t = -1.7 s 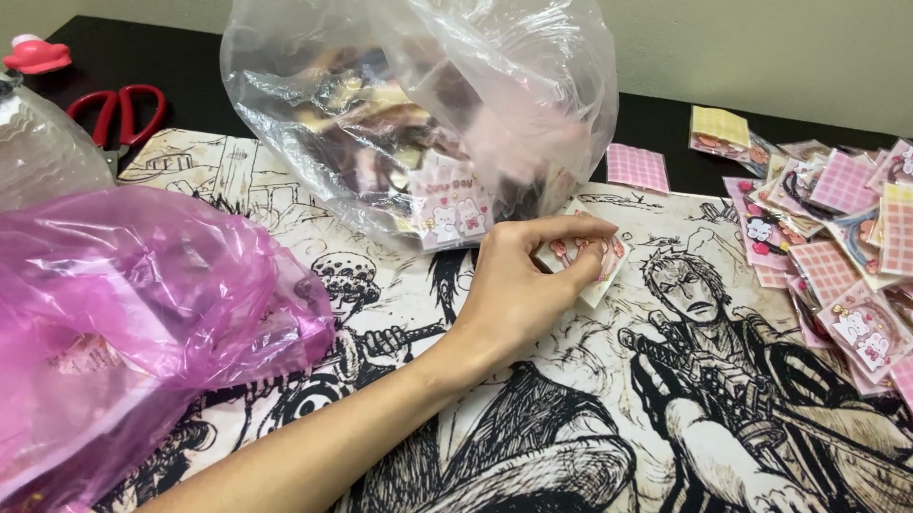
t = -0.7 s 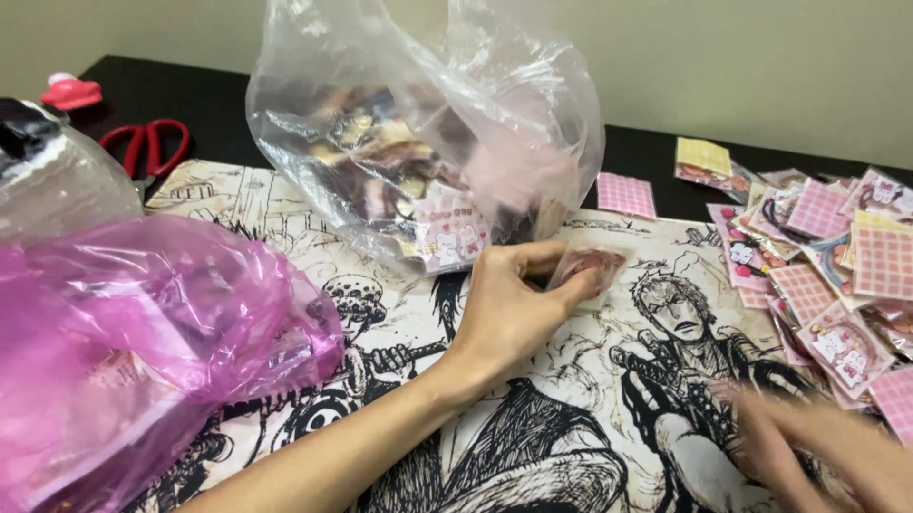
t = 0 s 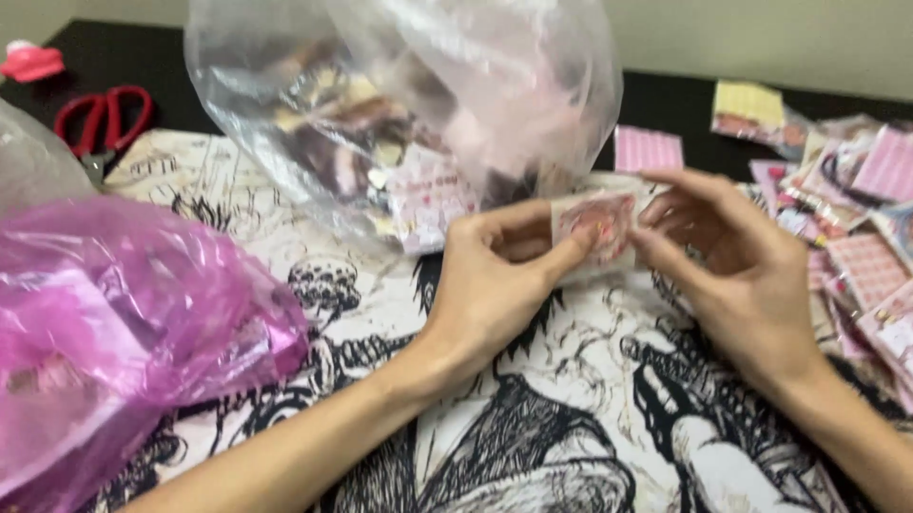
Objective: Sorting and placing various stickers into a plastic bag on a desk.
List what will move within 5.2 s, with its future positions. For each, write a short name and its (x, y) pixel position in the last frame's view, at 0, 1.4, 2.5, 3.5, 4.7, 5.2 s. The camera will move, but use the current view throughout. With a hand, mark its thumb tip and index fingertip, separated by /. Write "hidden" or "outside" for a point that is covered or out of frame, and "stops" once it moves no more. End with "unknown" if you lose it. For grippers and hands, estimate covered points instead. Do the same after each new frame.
yellow checkered packet: (593, 232) (621, 217) (614, 229) (619, 237) (576, 278) (604, 317)
pink hair ties: hidden hidden hidden (723, 263) (700, 249) (676, 287)
left hand: (598, 243)/(597, 203) (628, 269)/(639, 236) (592, 240)/(575, 212) (603, 255)/(559, 162) (577, 238)/(579, 203) (656, 308)/(641, 269)
right hand: (647, 242)/(651, 178) (638, 230)/(648, 202) (659, 229)/(653, 245) (662, 224)/(641, 248) (654, 233)/(642, 217) (669, 232)/(671, 220)

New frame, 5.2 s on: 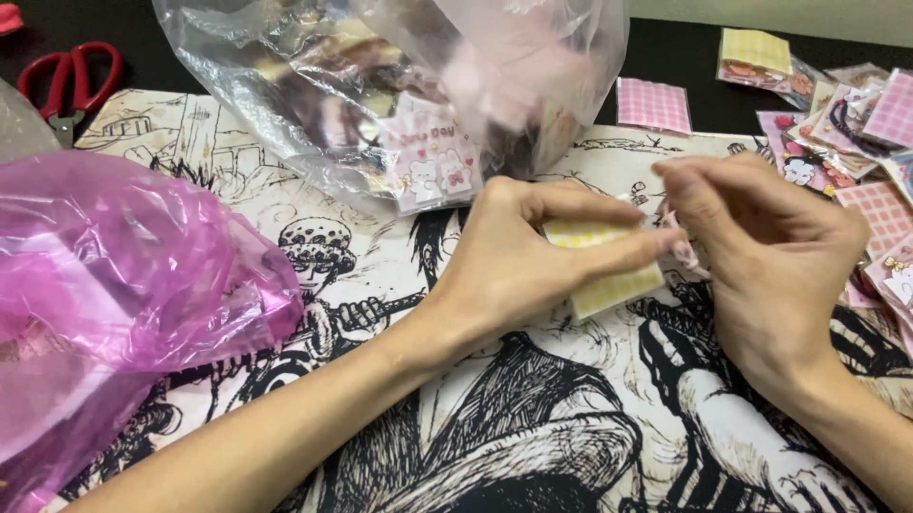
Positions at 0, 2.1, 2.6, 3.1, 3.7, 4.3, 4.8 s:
yellow checkered packet: (606, 265) (584, 243) (587, 238) (577, 230) (577, 218) (714, 130) outside
pink hair ties: (679, 235) (616, 194) (620, 190) (614, 187) (622, 175) (717, 102) outside
left hand: (662, 248)/(644, 217) (620, 206)/(611, 186) (616, 209)/(609, 178) (608, 210)/(608, 177) (617, 201)/(613, 134) (808, 30)/outside outside
right hand: (673, 179)/(675, 165) outside unknown

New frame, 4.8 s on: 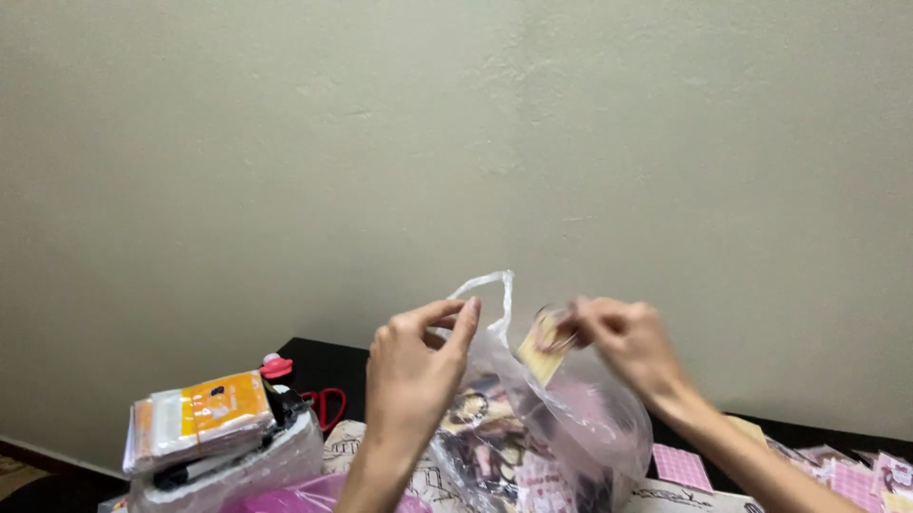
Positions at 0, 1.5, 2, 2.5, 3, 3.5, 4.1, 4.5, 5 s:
clear plastic bag of packets: (531, 427) (568, 432) (569, 425) (569, 421) (580, 410) (570, 464) stops
left hand: (485, 306)/(470, 307) (567, 406)/(484, 352) (540, 451)/(486, 350) (527, 447)/(482, 351) (489, 381)/(487, 330) outside outside outside outside
right hand: (573, 310)/(559, 331) (653, 400)/(636, 372) (686, 388)/(656, 361) (669, 355)/(636, 343) (691, 385)/(687, 431) outside outside outside outside

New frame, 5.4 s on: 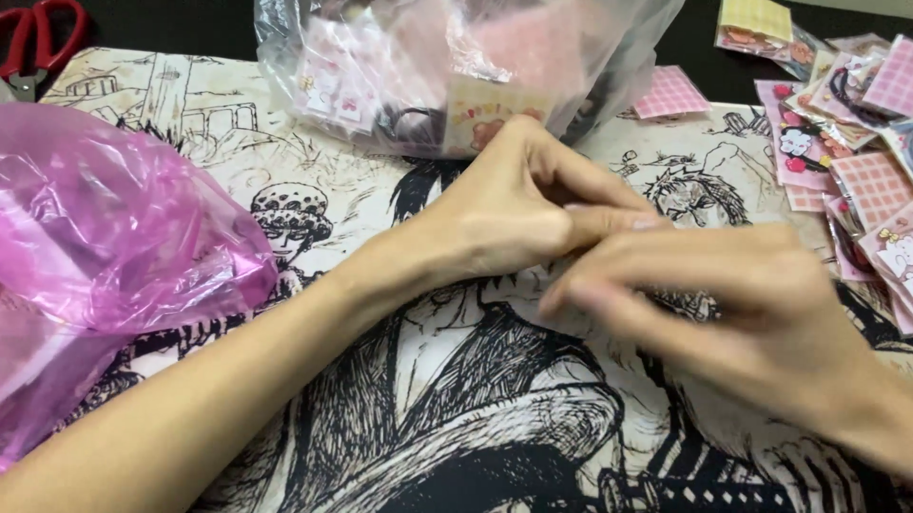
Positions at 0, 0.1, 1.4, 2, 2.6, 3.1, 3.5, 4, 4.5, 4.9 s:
clear plastic bag of packets: (456, 71) (456, 71) (456, 71) (402, 35) (391, 84) (374, 84) stops
pink checkered packet: (669, 93) (669, 93) (669, 93) (669, 93) (671, 124) (682, 137) (650, 157) (612, 168) (596, 178) (591, 174)
left hand: (637, 242)/(662, 229) (648, 234)/(663, 216) (641, 221)/(633, 183) (563, 159)/(485, 47) (616, 219)/(592, 124) (618, 209)/(581, 107) (619, 168)/(614, 120) (609, 173)/(617, 138) (606, 185)/(614, 151) (605, 173)/(613, 143)
right hand: (575, 327)/(540, 309) (616, 257)/(588, 285) (756, 160)/(678, 248) (699, 157)/(701, 120) (674, 166)/(692, 119) (670, 181)/(691, 120) (635, 213)/(684, 122) (602, 230)/(632, 135) (586, 242)/(617, 148) (588, 234)/(621, 145)

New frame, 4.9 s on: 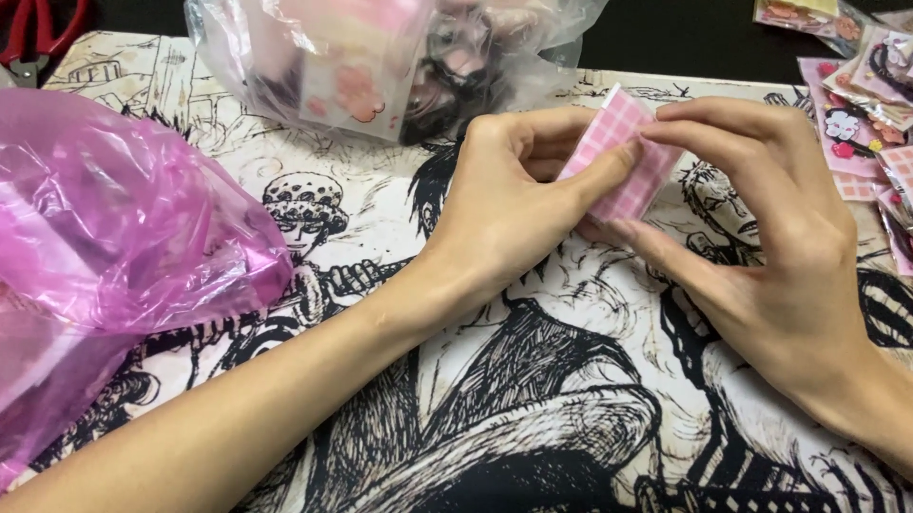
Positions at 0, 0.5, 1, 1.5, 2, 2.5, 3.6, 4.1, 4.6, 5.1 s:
pink checkered packet: (622, 157) (635, 163) (633, 173) (660, 165) (662, 170) (668, 141) (672, 130) (662, 119) (682, 115) (709, 106)
pink hair ties: hidden hidden hidden hidden hidden hidden hidden (735, 137) (775, 144) (759, 173)
left hand: (641, 156)/(647, 123) (659, 205)/(666, 137) (649, 209)/(661, 135) (673, 200)/(668, 127) (657, 185)/(658, 151) (634, 159)/(633, 128) (621, 163)/(624, 106) (612, 156)/(595, 90) (631, 162)/(629, 111) (651, 160)/(641, 96)
right hand: (619, 222)/(659, 124) (658, 182)/(672, 121) (656, 190)/(673, 132) (681, 175)/(688, 129) (708, 157)/(707, 117) (749, 121)/(783, 100) (771, 132)/(705, 119) (757, 123)/(747, 124) (793, 96)/(799, 102) (778, 96)/(716, 125)

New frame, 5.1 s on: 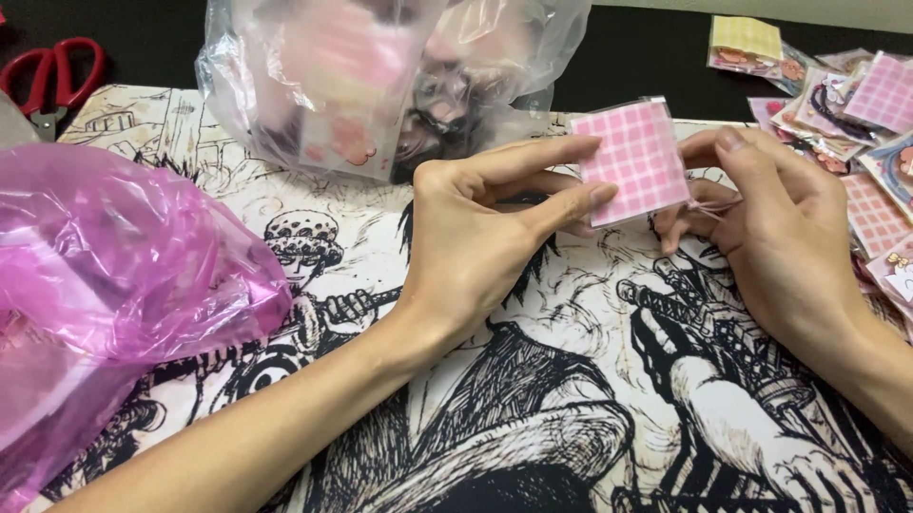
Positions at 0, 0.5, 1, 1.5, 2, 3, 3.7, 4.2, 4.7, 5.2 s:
pink checkered packet: (631, 161) (650, 185) (653, 187) (653, 188) (653, 188) (601, 282) (602, 256) (599, 249) (597, 249) (604, 229)
pink hair ties: (709, 204) (718, 216) hidden hidden hidden (697, 253) (671, 280) (672, 275) (671, 271) (700, 218)
left hand: (605, 197)/(595, 142) (619, 224)/(610, 161) (619, 228)/(610, 168) (619, 228)/(610, 165) (623, 227)/(614, 163) (630, 219)/(639, 212) (603, 183)/(615, 187) (598, 173)/(610, 180) (600, 190)/(605, 171) (593, 201)/(609, 176)
right hand: (718, 138)/(669, 162) (703, 150)/(667, 207) (689, 167)/(667, 197) (691, 168)/(674, 206) (680, 172)/(666, 201) (631, 255)/(620, 250) (641, 217)/(628, 258) (645, 213)/(627, 246) (641, 207)/(627, 239) (713, 150)/(674, 182)

